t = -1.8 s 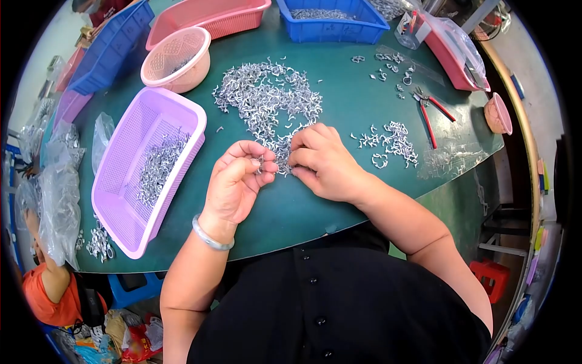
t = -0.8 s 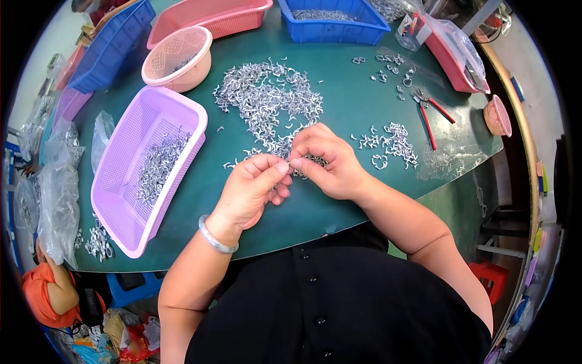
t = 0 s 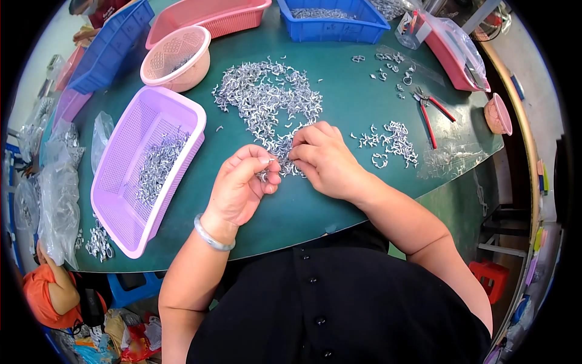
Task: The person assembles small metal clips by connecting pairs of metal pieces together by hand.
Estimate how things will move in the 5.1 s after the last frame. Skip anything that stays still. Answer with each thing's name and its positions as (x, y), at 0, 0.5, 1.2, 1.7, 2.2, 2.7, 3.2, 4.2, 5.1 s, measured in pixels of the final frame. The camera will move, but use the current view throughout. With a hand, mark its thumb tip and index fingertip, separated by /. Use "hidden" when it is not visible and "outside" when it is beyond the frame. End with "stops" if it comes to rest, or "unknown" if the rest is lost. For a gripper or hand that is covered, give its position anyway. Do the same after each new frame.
bunch of small silver metal clips: (264, 175) (261, 173) (265, 177) (267, 181) (271, 176) (275, 185) hidden hidden (268, 190)
left hand: (263, 158)/(266, 159) (261, 157)/(269, 152) (278, 161)/(281, 169) (271, 157)/(275, 166) (268, 160)/(273, 162) (279, 163)/(287, 170) (282, 167)/(286, 167) (276, 173)/(264, 176) (281, 163)/(283, 168)
right hand: (300, 162)/(296, 160) (298, 166)/(295, 164) (296, 165)/(294, 160) (302, 163)/(299, 161) (301, 159)/(302, 158) (299, 160)/(300, 158) (301, 156)/(304, 155) (298, 159)/(290, 133) (296, 168)/(288, 140)

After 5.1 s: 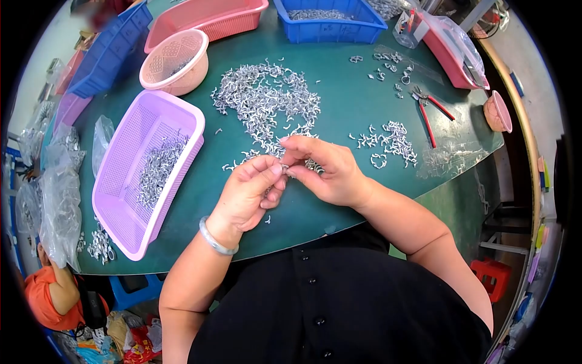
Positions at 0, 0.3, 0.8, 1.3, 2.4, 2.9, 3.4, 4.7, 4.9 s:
bunch of small silver metal clips: (266, 192) (268, 183) (265, 184) (243, 215) hidden hidden hidden hidden hidden
left hand: (279, 165)/(282, 170) (270, 163)/(275, 168) (267, 165)/(272, 171) (271, 215)/(264, 215) (159, 171)/(156, 159) (284, 178)/(291, 182) (272, 158)/(282, 167) (253, 161)/(263, 152) (256, 161)/(265, 155)
right hand: (294, 170)/(285, 142) (298, 162)/(292, 150) (293, 174)/(290, 164) (363, 158)/(364, 154) (301, 177)/(301, 177) (299, 178)/(302, 178) (293, 163)/(288, 159) (293, 175)/(291, 172) (294, 171)/(291, 170)

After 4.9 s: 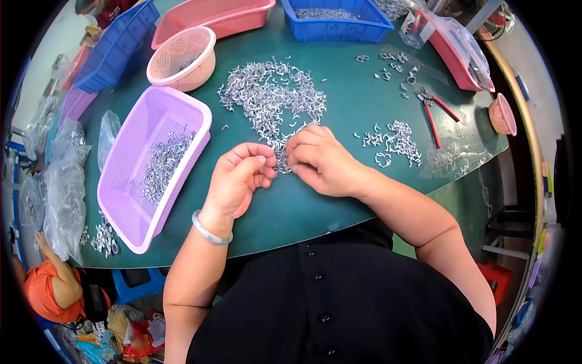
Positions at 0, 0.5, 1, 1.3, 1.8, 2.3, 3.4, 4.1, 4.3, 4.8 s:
left hand: (262, 157)/(271, 152) (277, 163)/(282, 167) (275, 161)/(278, 164) (276, 164)/(278, 164) (271, 167)/(279, 160) (276, 162)/(289, 168) (277, 162)/(284, 170) (267, 158)/(269, 161) (265, 163)/(267, 159) (277, 163)/(285, 169)
right hand: (299, 167)/(297, 167) (298, 164)/(296, 160) (301, 171)/(297, 166) (300, 169)/(297, 165) (299, 162)/(297, 151) (298, 160)/(290, 135) (298, 165)/(288, 141) (299, 178)/(298, 172) (297, 176)/(296, 172) (296, 168)/(296, 164)

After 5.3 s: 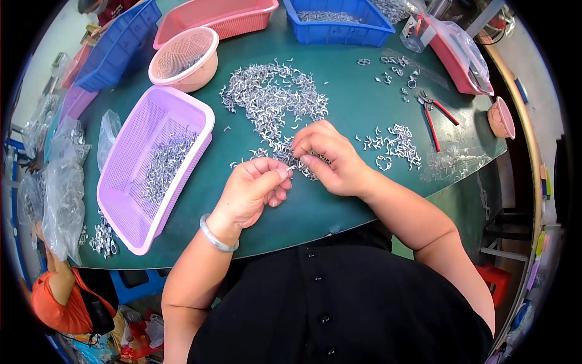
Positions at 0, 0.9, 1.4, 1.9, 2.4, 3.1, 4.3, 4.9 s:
bunch of small silver metal clips: (272, 185) (267, 181) hidden hidden hidden (260, 169) (270, 183) (268, 184)
left hand: (283, 170)/(287, 173) (260, 166)/(265, 172) (276, 177)/(273, 177) (283, 167)/(289, 171) (275, 162)/(282, 169) (256, 161)/(257, 159) (271, 165)/(276, 173) (270, 167)/(280, 167)
right hand: (305, 162)/(303, 158) (300, 166)/(299, 161) (299, 165)/(297, 152) (297, 169)/(295, 159) (296, 182)/(293, 174) (303, 176)/(302, 174) (300, 182)/(298, 179) (300, 170)/(299, 165)

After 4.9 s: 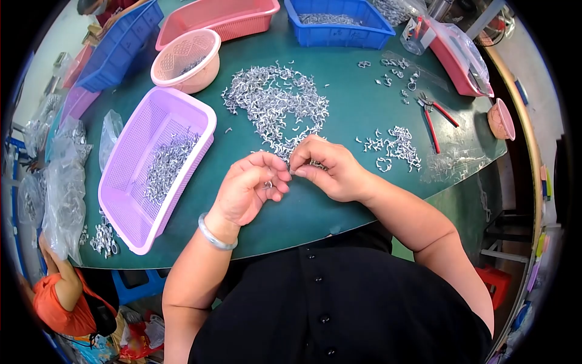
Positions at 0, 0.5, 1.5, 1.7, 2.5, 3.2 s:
left hand: (271, 168)/(281, 168) (280, 169)/(289, 178) (279, 167)/(280, 172) (273, 166)/(271, 168) (281, 171)/(291, 172) (281, 168)/(294, 174)
right hand: (301, 172)/(299, 166) (299, 174)/(296, 160) (304, 173)/(300, 168) (304, 173)/(302, 169) (303, 163)/(304, 158) (302, 165)/(298, 150)

